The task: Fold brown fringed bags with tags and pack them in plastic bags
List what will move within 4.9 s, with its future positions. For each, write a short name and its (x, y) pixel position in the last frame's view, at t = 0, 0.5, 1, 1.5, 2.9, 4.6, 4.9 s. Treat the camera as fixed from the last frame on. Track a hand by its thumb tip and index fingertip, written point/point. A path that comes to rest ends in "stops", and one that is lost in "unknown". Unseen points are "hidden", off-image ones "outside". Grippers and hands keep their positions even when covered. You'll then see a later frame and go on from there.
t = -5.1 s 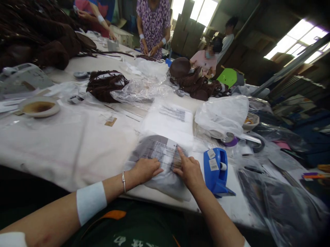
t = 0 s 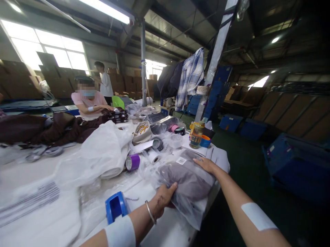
brown bag packed in printed plastic: (185, 182) (168, 170) (168, 175) stops
left hand: (175, 182)/(173, 189) (157, 187)/(157, 195) outside outside (42, 127)/(48, 125) unknown

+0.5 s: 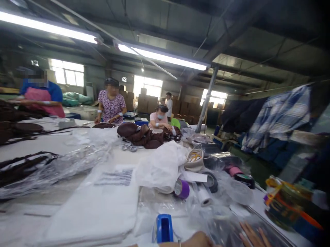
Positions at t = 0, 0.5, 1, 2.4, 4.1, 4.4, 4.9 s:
brown bag packed in printed plastic: (229, 231) (227, 238) stops
brown fringed bag with plastic band: hidden hidden hidden (146, 133) outside outside outside
stack of brown fringed bags: hidden hidden hidden (152, 147) outside outside outside
left hand: outside outside/(65, 246) (87, 205)/(92, 205) (141, 132)/(143, 131) outside outside outside

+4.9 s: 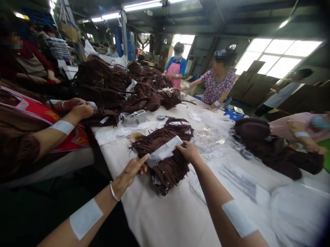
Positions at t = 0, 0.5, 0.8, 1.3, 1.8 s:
brown fringed bag with plastic band: (164, 152) (206, 182) outside outside outside
left hand: (149, 156)/(148, 167) (187, 188)/(174, 215) outside (210, 209)/(213, 204) (219, 210)/(219, 200)
right hand: (178, 145)/(179, 142) (232, 168)/(228, 159) (258, 246)/(253, 236) outside/(234, 232) outside/(234, 231)

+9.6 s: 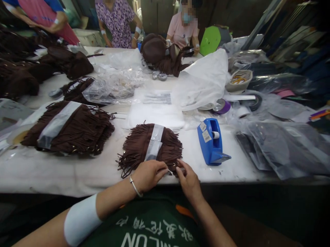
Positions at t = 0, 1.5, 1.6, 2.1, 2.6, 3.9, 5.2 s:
small clear plastic tag packet: (170, 172) (156, 172) (157, 164) (175, 169) (174, 167) (174, 171) hidden
left hand: (167, 171)/(166, 172) (152, 176)/(152, 175) (155, 166)/(155, 166) (174, 167)/(173, 168) (170, 166)/(171, 168) (171, 174)/(168, 176) unknown
right hand: (179, 168)/(178, 162) (173, 176)/(171, 175) (183, 169)/(179, 169) (176, 172)/(176, 171) (175, 170)/(177, 164) (175, 176)/(175, 163) unknown

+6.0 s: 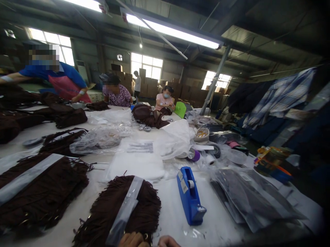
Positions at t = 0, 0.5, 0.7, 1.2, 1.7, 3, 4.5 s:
small clear plastic tag packet: hidden outside outside outside outside (154, 243) hidden

